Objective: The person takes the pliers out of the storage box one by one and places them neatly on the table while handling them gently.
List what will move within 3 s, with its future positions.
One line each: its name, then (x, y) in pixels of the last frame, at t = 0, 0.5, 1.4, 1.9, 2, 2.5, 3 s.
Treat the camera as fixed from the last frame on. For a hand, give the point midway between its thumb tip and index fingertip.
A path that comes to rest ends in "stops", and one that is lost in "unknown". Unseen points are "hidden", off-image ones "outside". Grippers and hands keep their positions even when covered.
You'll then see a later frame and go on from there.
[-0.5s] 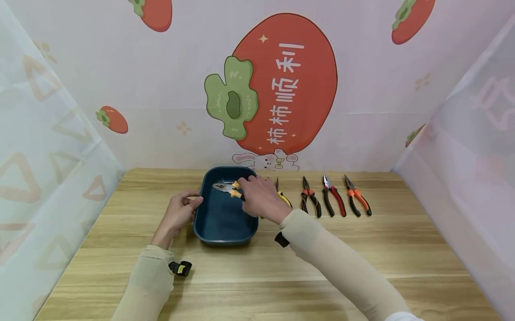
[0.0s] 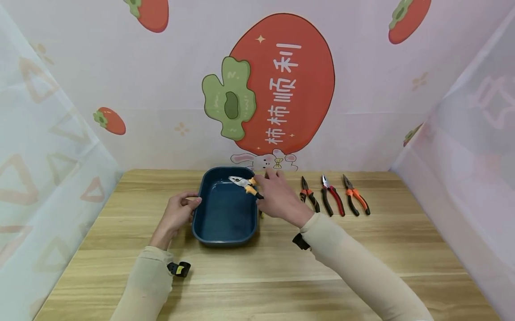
pliers with light orange and black handles: (249, 185) (274, 186) (318, 187) (350, 187) (355, 188) (375, 191) (376, 195)
right hand: (251, 190) (276, 192) (320, 196) (350, 193) (355, 193) (374, 199) (375, 205)

